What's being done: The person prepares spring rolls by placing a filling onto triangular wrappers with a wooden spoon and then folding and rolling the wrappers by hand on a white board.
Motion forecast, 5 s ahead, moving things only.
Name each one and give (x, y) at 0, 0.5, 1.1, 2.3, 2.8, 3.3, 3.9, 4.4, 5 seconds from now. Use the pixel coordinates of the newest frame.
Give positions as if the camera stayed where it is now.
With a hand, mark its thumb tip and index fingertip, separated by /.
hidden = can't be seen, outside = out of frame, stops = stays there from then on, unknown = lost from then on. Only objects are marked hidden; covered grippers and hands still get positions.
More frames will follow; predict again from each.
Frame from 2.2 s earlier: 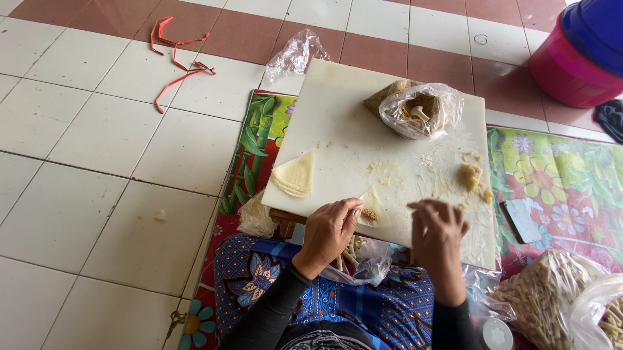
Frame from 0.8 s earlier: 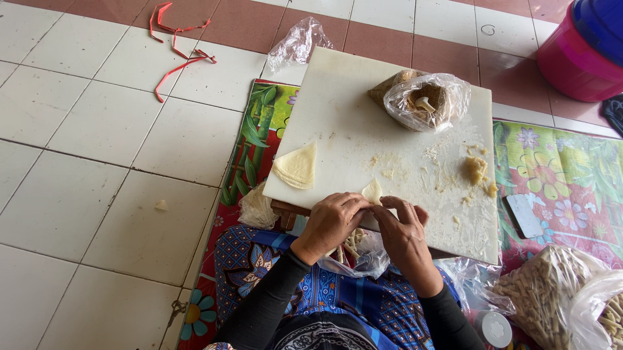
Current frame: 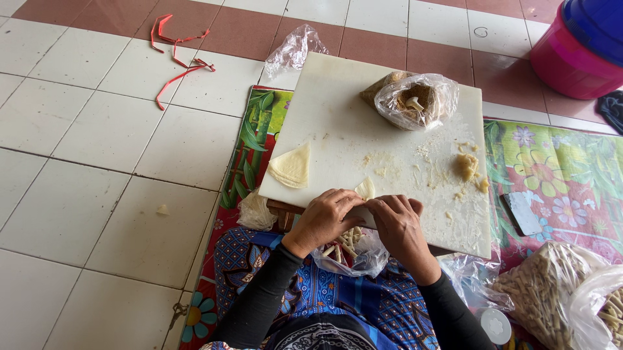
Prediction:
triangular spring roll wrapper: (365, 192) (365, 192) (365, 188) (361, 187) (361, 183) (358, 179) (362, 173) (376, 194) (377, 255)
left hand: (359, 218)/(361, 201) (357, 200)/(358, 191) (353, 202)/(359, 194) (357, 193)/(352, 187) (355, 188)/(354, 184) (352, 181)/(352, 174) (348, 179)/(352, 164) (434, 288)/(447, 277) (406, 276)/(400, 257)
right hand: (374, 212)/(367, 203) (372, 203)/(369, 200) (368, 206)/(365, 199) (366, 196)/(363, 193) (366, 195)/(362, 188) (377, 203)/(365, 177) (376, 179)/(371, 161) (381, 195)/(376, 192) (383, 260)/(375, 252)

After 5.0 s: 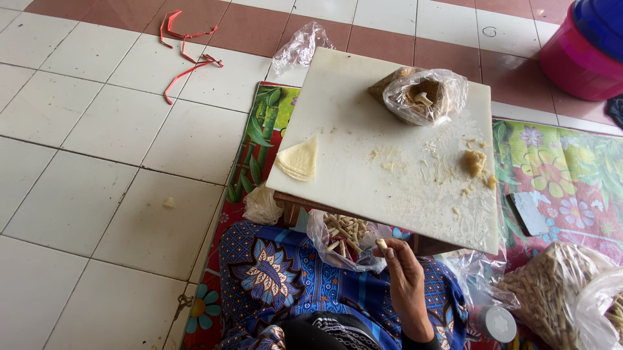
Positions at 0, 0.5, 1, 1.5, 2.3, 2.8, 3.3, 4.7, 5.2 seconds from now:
triangular spring roll wrapper: (382, 245) (369, 253) hidden hidden hidden hidden hidden hidden hidden
triangular spring roll wrapper: (300, 157) (300, 157) (300, 157) (300, 157) (305, 152) (303, 156) (380, 172) stops
left hand: (410, 265)/(404, 248) (412, 316)/(429, 295) (268, 270)/(245, 248) (295, 167)/(293, 153) (290, 153)/(287, 145) (296, 147)/(293, 139) (371, 164)/(368, 162) (363, 172)/(360, 170) (365, 171)/(360, 168)
right hand: (388, 250)/(379, 243) (376, 260)/(369, 254) (364, 244)/(364, 235) (421, 176)/(419, 169) (411, 176)/(412, 170) (411, 177)/(412, 171) (412, 176)/(413, 171) (482, 170)/(460, 161) (473, 159)/(456, 155)

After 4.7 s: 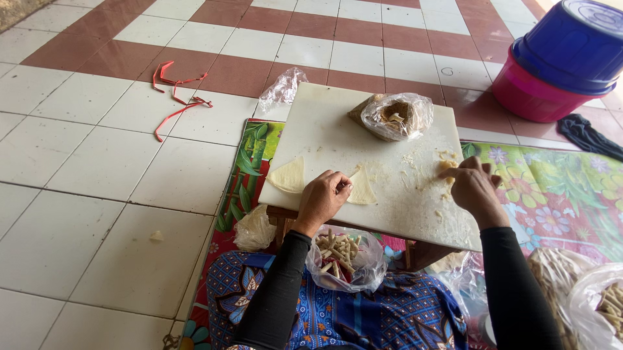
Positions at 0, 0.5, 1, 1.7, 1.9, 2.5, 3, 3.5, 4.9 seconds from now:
small wooden spoon: (396, 119) (396, 119) (396, 119) (396, 119) (396, 119) (396, 119) (403, 115) (407, 110) (399, 161)
left hand: (350, 187)/(346, 185) (351, 185)/(347, 183) (348, 184)/(345, 181) (348, 183)/(346, 180) (348, 184)/(345, 182) (346, 181)/(346, 177) (347, 183)/(345, 181) (347, 185)/(346, 181) (341, 177)/(339, 175)
right hand: (457, 181)/(437, 175) (447, 172)/(431, 169) (384, 184)/(361, 174) (392, 189)/(369, 180) (395, 176)/(369, 171) (422, 178)/(403, 178) (408, 115)/(407, 112) (412, 115)/(411, 113) (428, 169)/(424, 165)

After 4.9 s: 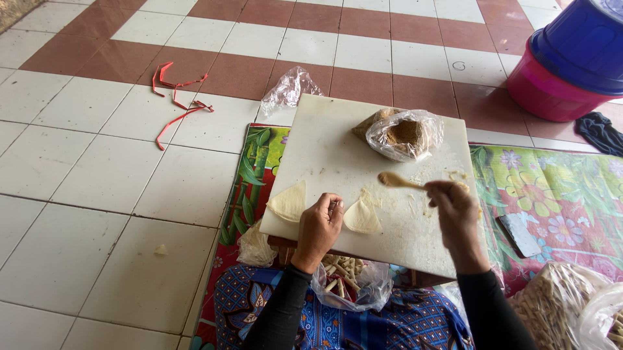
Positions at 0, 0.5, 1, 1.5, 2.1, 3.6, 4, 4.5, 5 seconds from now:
small wooden spoon: (401, 182) (372, 214) (375, 214) (422, 137) (401, 135) stops
left hand: (341, 203)/(339, 199) (340, 201)/(338, 199) (340, 201)/(338, 198) (344, 205)/(343, 202) (349, 214)/(348, 207) (354, 221)/(355, 212) stops
right hand: (431, 191)/(427, 186) (402, 220)/(399, 215) (403, 225)/(398, 220) (443, 144)/(438, 146) (406, 218)/(401, 214) (365, 228)/(361, 221) stops

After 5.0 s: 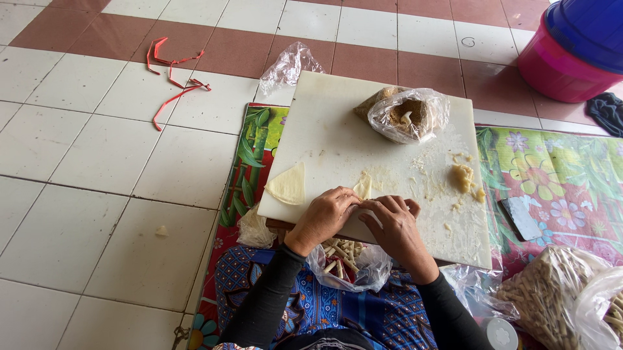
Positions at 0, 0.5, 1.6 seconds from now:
left hand: (354, 209)/(357, 200) (355, 200)/(356, 194) (350, 196)/(354, 191)
right hand: (364, 215)/(362, 205) (367, 201)/(366, 199) (364, 198)/(361, 195)

